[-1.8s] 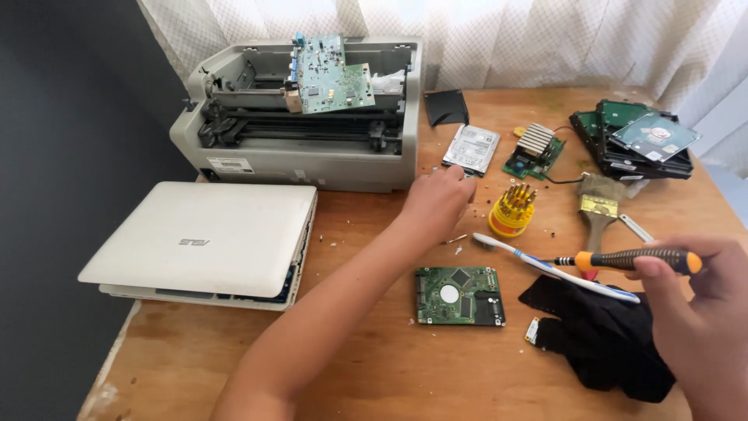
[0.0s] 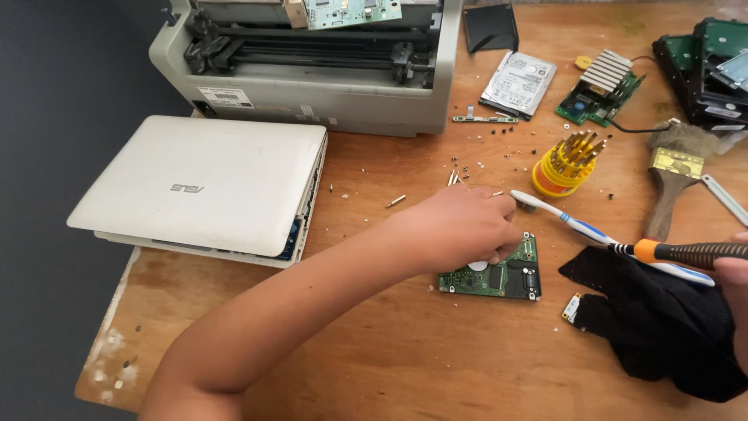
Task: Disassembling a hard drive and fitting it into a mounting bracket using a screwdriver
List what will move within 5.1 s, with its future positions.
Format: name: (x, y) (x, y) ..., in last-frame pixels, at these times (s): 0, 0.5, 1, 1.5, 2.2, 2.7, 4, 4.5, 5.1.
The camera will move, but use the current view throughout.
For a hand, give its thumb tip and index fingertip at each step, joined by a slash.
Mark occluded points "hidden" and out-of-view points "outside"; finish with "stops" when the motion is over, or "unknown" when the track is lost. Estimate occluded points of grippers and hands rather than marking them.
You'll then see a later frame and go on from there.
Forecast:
orange and black screwdriver: (684, 253) (660, 257) (629, 262) (589, 270) (558, 232) (559, 233) (589, 229) (590, 226) (599, 228)
left hand: (485, 250)/(489, 257) (490, 246)/(498, 249) (489, 256)/(501, 251) (486, 290)/(504, 239) (483, 290)/(500, 238) (483, 291)/(501, 237) (494, 253)/(497, 252) (491, 250)/(498, 250) (494, 234)/(485, 246)

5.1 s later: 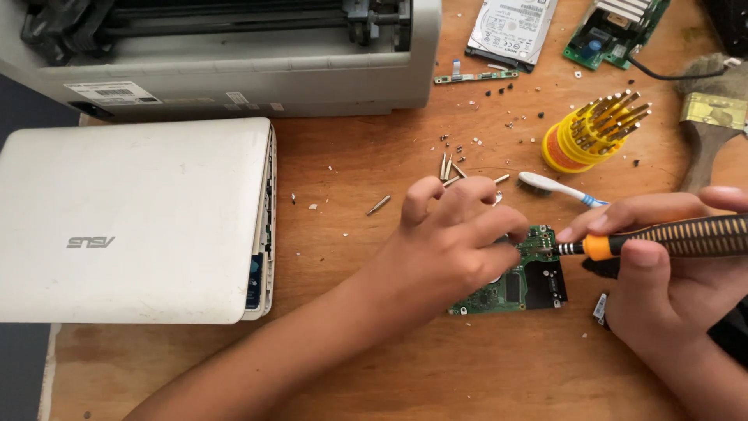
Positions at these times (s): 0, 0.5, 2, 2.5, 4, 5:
orange and black screwdriver: (654, 241) (663, 236) (596, 245) (596, 245) (588, 263) (555, 248)
hard drive with green circuit board: (507, 270) (514, 270) (508, 272) (508, 272) (502, 271) (498, 310)
left hand: (507, 245)/(497, 262) (505, 245)/(494, 269) (496, 298)/(497, 254) (500, 286)/(491, 268) (499, 299)/(500, 267) (538, 304)/(553, 255)
right hand: (648, 238)/(672, 212) (650, 234)/(699, 201) (553, 252)/(611, 210) (554, 253)/(611, 211) (539, 271)/(594, 231) (586, 251)/(580, 220)

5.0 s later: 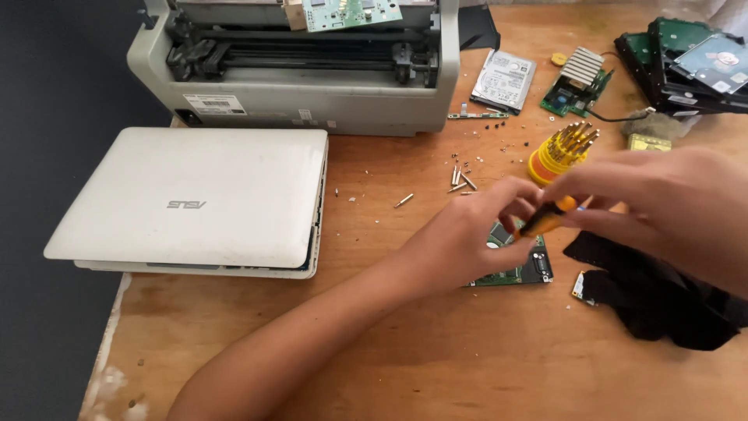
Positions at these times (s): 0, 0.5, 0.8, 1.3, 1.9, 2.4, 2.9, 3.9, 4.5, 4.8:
left hand: (535, 247)/(543, 208) (536, 248)/(536, 217) (536, 250)/(539, 219) (532, 246)/(532, 205) (528, 257)/(533, 218) (500, 277)/(518, 208) (501, 279)/(519, 210) (530, 247)/(529, 225) (527, 246)/(518, 229) (538, 258)/(519, 222)
right hand: (566, 218)/(561, 198) (557, 230)/(554, 201) (548, 228)/(560, 208) (550, 236)/(541, 196) (564, 225)/(540, 205) (559, 219)/(536, 194) (545, 226)/(588, 216) (540, 236)/(563, 210) (546, 232)/(583, 223) (551, 220)/(560, 211)

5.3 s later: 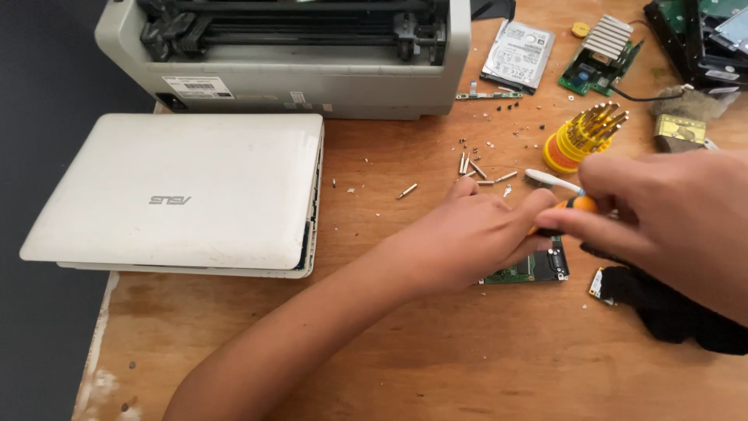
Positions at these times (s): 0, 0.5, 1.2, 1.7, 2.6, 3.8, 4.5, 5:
orange and black screwdriver: (566, 215) (648, 205) outside (744, 219) outside (597, 278) (649, 265) (643, 271)
left hand: (550, 245)/(540, 216) (504, 262)/(530, 225) (505, 226)/(509, 206) (531, 122)/(518, 133) (719, 229)/(704, 247) (520, 276)/(515, 285) (525, 281)/(517, 286) (516, 275)/(534, 264)
right hand: (550, 223)/(614, 215) (659, 228)/(649, 184) outside/(747, 201) outside (692, 233)/(706, 222) (561, 286)/(559, 282) (606, 260)/(600, 254) (602, 265)/(593, 259)

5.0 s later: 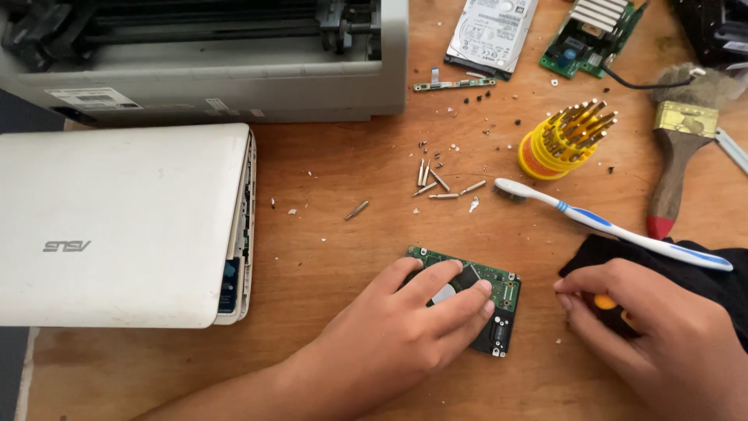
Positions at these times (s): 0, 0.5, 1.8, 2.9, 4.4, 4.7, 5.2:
orange and black screwdriver: (612, 313) (602, 309) (615, 279) (619, 284) outside outside hidden
hard drive with green circuit board: (458, 301) (462, 304) (472, 243) (477, 238) hidden hidden (317, 124)
left hand: (461, 324)/(484, 309) (428, 355)/(481, 266) (446, 323)/(364, 271) (448, 326)/(356, 238) unknown
right hand: (567, 302)/(558, 295) (561, 302)/(552, 293) (576, 270)/(573, 250) (577, 270)/(573, 255) outside outside unknown

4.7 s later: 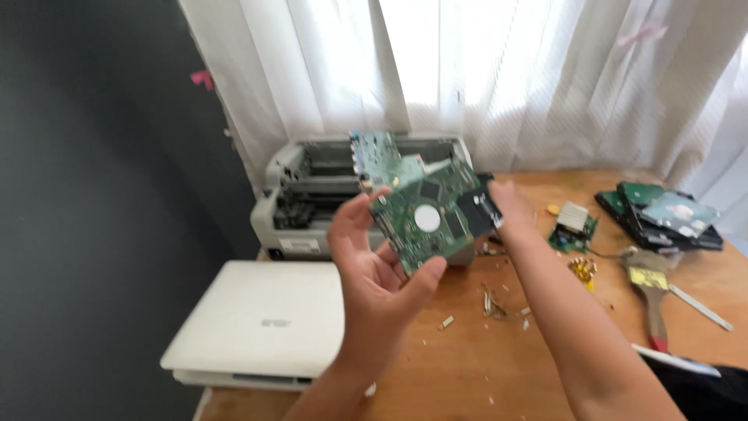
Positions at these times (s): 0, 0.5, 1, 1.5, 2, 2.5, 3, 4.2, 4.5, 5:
orange and black screwdriver: (571, 170) (701, 102) (699, 251) (624, 259) (601, 257) (575, 262) (572, 258) (575, 251) (555, 253) (541, 278)
hard drive with green circuit board: (436, 216) (466, 253) (495, 289) (509, 289) (485, 275) (490, 282) (494, 279) (488, 271) (485, 269) (483, 275)
perforated metal mounting bracket with black strap: (485, 184) (601, 162) (599, 286) (529, 277) (498, 273) (482, 282) (482, 279) (482, 276) (481, 273) (479, 281)
left hand: (439, 265)/(371, 205) (477, 286)/(434, 238) (462, 300)/(465, 272) (481, 301)/(483, 281) (459, 288)/(461, 293) (439, 280)/(464, 255) (460, 286)/(455, 252) (451, 291)/(456, 246) (448, 295)/(458, 249) (452, 291)/(466, 273)
right hand: (491, 195)/(495, 194) (668, 91)/(658, 90) (656, 197)/(638, 197) (580, 210)/(562, 213) (545, 246)/(528, 242) (519, 253)/(507, 240) (517, 255)/(502, 241) (516, 256)/(529, 239) (507, 251)/(517, 265) (488, 284)/(526, 278)

